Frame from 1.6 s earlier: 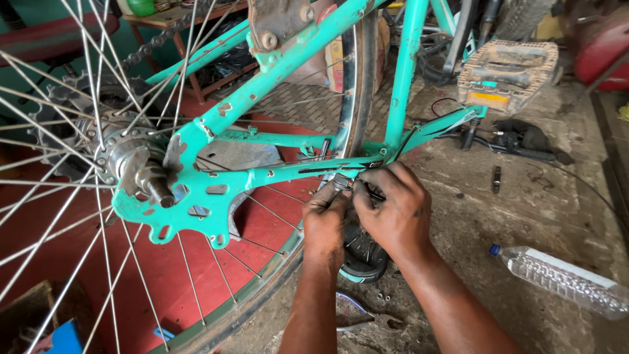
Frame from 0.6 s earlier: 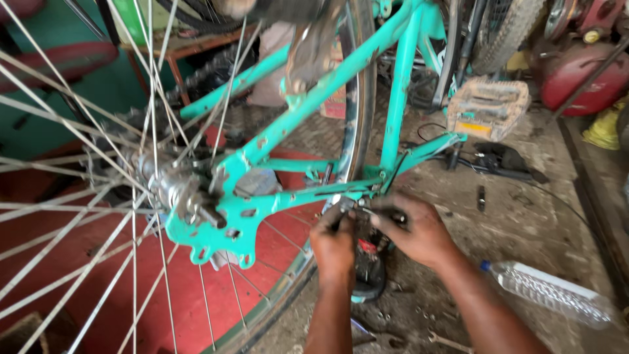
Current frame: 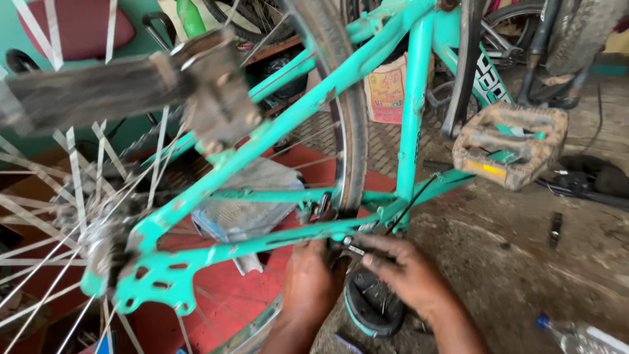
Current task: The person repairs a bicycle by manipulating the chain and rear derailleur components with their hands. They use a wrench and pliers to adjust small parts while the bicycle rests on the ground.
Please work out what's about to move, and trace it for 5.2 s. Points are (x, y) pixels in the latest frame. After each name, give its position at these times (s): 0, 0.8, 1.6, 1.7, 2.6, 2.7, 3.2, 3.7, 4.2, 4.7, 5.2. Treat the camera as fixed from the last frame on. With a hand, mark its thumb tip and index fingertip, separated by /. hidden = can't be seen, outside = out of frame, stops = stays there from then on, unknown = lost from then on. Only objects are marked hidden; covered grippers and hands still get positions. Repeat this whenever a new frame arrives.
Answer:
black and silver brake caliper: (352, 250) (364, 249) (370, 249) (371, 250) (351, 252) (371, 259) (364, 254) (360, 255) (350, 251) (359, 262) (357, 257)
left hand: (345, 260)/(330, 217) (356, 249)/(357, 210) (355, 255)/(357, 210) (353, 254)/(356, 210) (355, 250)/(356, 215) (357, 251)/(358, 215) (352, 256)/(353, 214) (347, 259)/(346, 223) (353, 257)/(337, 247) (353, 262)/(333, 225) (337, 241)/(338, 229)
right hand: (364, 263)/(356, 242) (372, 258)/(364, 243) (387, 257)/(397, 242) (385, 255)/(400, 245) (360, 249)/(369, 244) (360, 250)/(370, 245) (373, 255)/(383, 246) (371, 257)/(387, 251) (364, 257)/(370, 249) (368, 240)/(364, 235) (364, 245)/(361, 239)

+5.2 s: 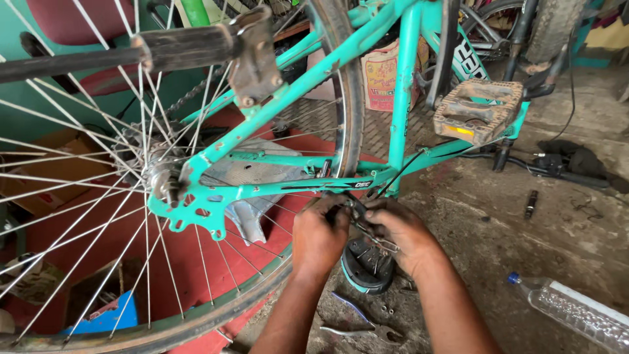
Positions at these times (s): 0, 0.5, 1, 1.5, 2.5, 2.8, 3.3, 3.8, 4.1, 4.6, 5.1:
black and silver brake caliper: (364, 226) (364, 227) (361, 233) (360, 234) (355, 237) stops
left hand: (342, 211)/(343, 198) (351, 208)/(345, 199) (351, 209)/(353, 204) (350, 216)/(349, 201) (327, 209)/(344, 212) (324, 210)/(351, 202) (322, 207)/(346, 200) (323, 206)/(347, 202) (322, 205)/(348, 203) (321, 202)/(351, 205) (316, 202)/(352, 196)
right hand: (371, 214)/(368, 208) (365, 213)/(360, 204) (367, 217)/(354, 206) (369, 216)/(359, 204) (364, 220)/(358, 207) (359, 205)/(358, 179) (341, 208)/(333, 183) (340, 204)/(339, 181) (341, 210)/(340, 182) (340, 208)/(344, 184) (344, 215)/(344, 202)

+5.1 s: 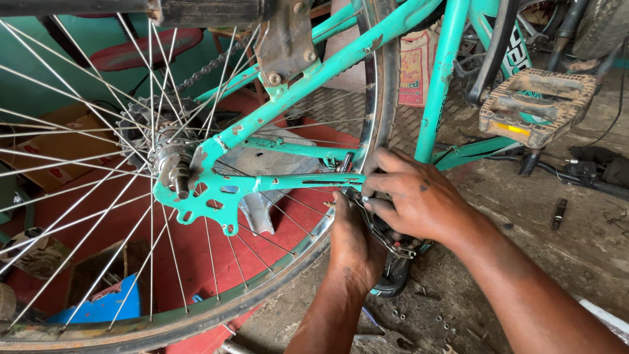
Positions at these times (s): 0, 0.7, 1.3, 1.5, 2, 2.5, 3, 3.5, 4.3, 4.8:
black and silver brake caliper: (377, 232) (374, 232) (374, 230) (376, 229) (377, 232) (377, 232) (378, 235) (373, 232) (370, 225) (359, 222)
left hand: (336, 194)/(376, 188) (337, 193)/(373, 194) (335, 189)/(377, 188) (336, 190)/(377, 184) (335, 189)/(374, 178) (337, 185)/(377, 183) (335, 189)/(374, 183) (334, 191)/(376, 188) (370, 211)/(373, 191) (373, 210)/(368, 192)
right hand: (370, 208)/(371, 194) (369, 196)/(371, 187) (364, 198)/(366, 186) (364, 199)/(365, 189) (368, 203)/(360, 195) (362, 206)/(358, 195) (371, 204)/(357, 193) (369, 185)/(361, 181) (370, 199)/(368, 196) (380, 190)/(380, 185)

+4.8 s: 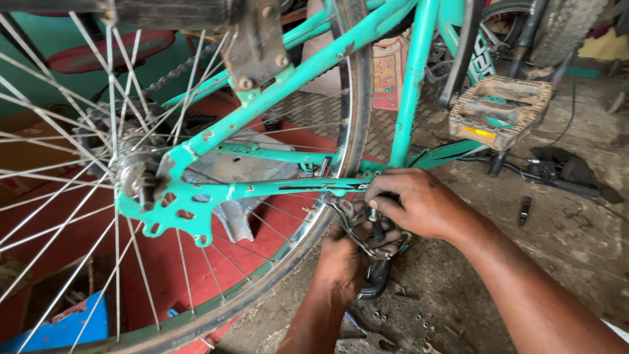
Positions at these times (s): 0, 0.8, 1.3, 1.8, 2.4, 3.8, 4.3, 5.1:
black and silver brake caliper: (356, 236) (358, 235) (363, 237) (372, 237) (382, 243) (374, 231) (368, 230) (374, 232)
black brake pad with threaded stud: (375, 222) (376, 227) (380, 225) hidden hidden (412, 216) (411, 219) (415, 224)
left hand: (369, 223)/(364, 206) (366, 220)/(369, 208) (363, 220)/(361, 207) (363, 224)/(370, 206) (365, 216)/(377, 212) (410, 221)/(410, 210) (414, 223)/(408, 217) (418, 228)/(414, 224)
right hand: (376, 203)/(376, 199) (382, 215)/(375, 208) (380, 211)/(376, 201) (414, 225)/(412, 222) (424, 225)/(421, 219) (455, 318)/(445, 314) (451, 326)/(447, 322) (442, 334)/(444, 326)

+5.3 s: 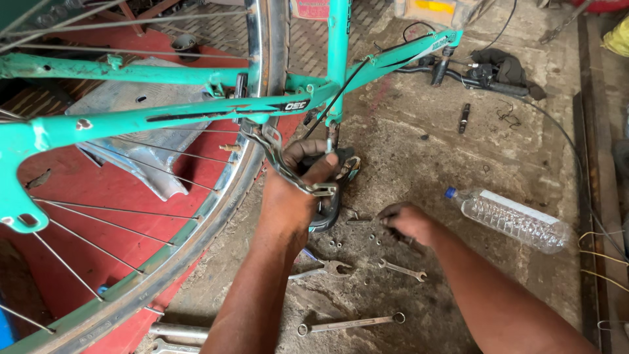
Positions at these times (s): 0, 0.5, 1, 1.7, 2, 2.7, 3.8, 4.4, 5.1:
black and silver brake caliper: (283, 169) (305, 184) (310, 187) (306, 187) (302, 192) (306, 194) (318, 187) (305, 183) (309, 181)
black brake pad with threaded stud: (332, 152) (345, 175) (341, 176) (325, 177) (327, 178) (332, 178) (317, 160) (308, 148) (310, 147)
small silver nut: (379, 220) (356, 147) (361, 159) (351, 174) (345, 153) (353, 168) hidden (349, 164) (362, 130)
left hand: (334, 161)/(330, 153) (349, 186)/(344, 174) (345, 188)/(337, 180) (321, 180)/(330, 176) (327, 182)/(327, 180) (338, 186)/(338, 184) (316, 175)/(318, 167) (297, 173)/(298, 151) (294, 163)/(304, 150)
right hand: (384, 224)/(378, 221) (371, 156)/(357, 147) (355, 185)/(346, 171) (349, 194)/(342, 183) (348, 160)/(339, 152) (347, 184)/(331, 172) (328, 155)/(324, 152) (320, 186)/(314, 174) (305, 151)/(305, 155)

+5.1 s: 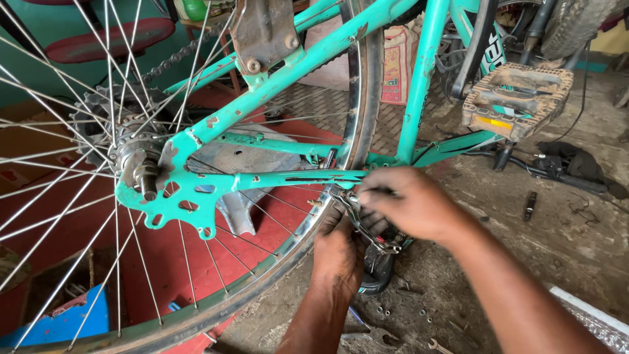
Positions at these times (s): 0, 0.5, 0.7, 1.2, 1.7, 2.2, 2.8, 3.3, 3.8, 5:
small silver nut: (413, 190) (424, 169) (431, 169) (393, 180) (349, 193) (356, 186) (348, 192) (350, 195) stops
left hand: (351, 209)/(360, 199) (348, 209)/(357, 204) (346, 210)/(355, 204) (349, 209)/(358, 202) (352, 207)/(360, 194) (352, 204)/(362, 194) (353, 205)/(361, 194) (352, 207)/(360, 194) (351, 207)/(358, 194) (341, 209)/(346, 208)
right hand: (364, 200)/(362, 203) (411, 152)/(408, 139) (433, 165)/(424, 154) (380, 178)/(372, 172) (354, 201)/(352, 188) (362, 194)/(352, 181) (351, 201)/(348, 189) (359, 202)/(360, 192) (368, 202)/(353, 186) (370, 205)/(363, 198)

